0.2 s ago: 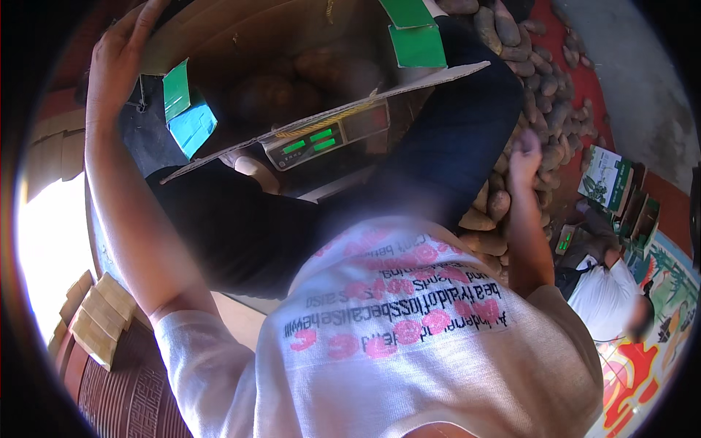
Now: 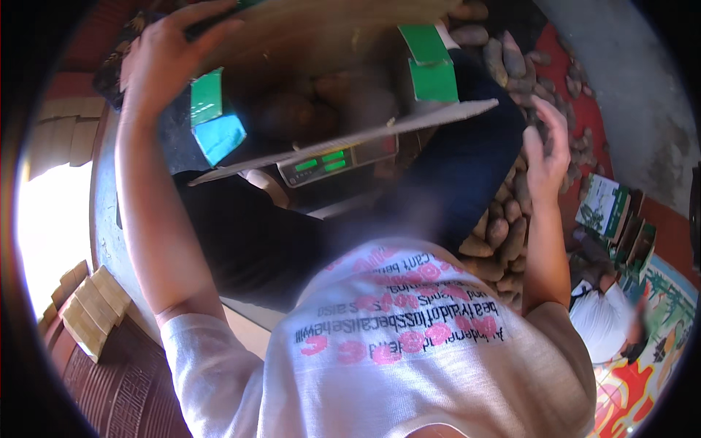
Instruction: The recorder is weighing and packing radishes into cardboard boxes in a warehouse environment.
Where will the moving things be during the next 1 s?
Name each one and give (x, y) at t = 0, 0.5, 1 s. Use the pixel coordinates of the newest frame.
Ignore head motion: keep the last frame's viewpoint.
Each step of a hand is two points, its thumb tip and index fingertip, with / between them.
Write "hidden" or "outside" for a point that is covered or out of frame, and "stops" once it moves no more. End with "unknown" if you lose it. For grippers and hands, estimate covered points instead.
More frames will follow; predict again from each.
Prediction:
open green cardboard box of radishes: (323, 93) (284, 96) (130, 123)
left hand: (226, 27)/(226, 5) (233, 45)/(225, 38) (89, 124)/(86, 118)
right hand: (526, 124)/(539, 102) (436, 119)/(426, 112) (212, 39)/(195, 47)

